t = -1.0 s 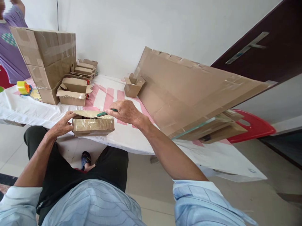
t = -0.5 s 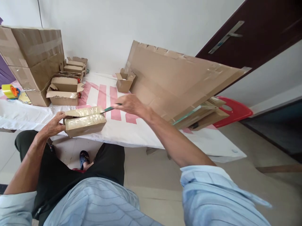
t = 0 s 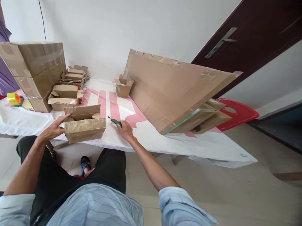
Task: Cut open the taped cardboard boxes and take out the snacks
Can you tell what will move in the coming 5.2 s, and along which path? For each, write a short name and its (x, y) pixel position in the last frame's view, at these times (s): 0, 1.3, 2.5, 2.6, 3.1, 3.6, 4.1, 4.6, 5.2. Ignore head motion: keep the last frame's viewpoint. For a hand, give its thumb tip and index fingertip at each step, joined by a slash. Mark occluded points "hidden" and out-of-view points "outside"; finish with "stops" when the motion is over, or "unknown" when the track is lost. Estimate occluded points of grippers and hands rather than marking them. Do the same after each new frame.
red snack packet: hidden (85, 124) (85, 124) (85, 124) (85, 124) (79, 126) (80, 120) (79, 106) (80, 109)
left hand: (68, 129)/(71, 114) (74, 126)/(71, 113) (66, 122)/(67, 119) (72, 126)/(69, 118) (77, 138)/(70, 120) (78, 137)/(71, 120) (79, 134)/(72, 119) (74, 119)/(67, 110) (79, 108)/(76, 112)
right hand: (117, 123)/(117, 124) (95, 129)/(98, 117) (105, 118)/(100, 119) (104, 119)/(99, 120) (95, 121)/(93, 124) (88, 128)/(87, 128) (91, 113)/(90, 116) (94, 102)/(94, 105) (87, 100)/(89, 99)

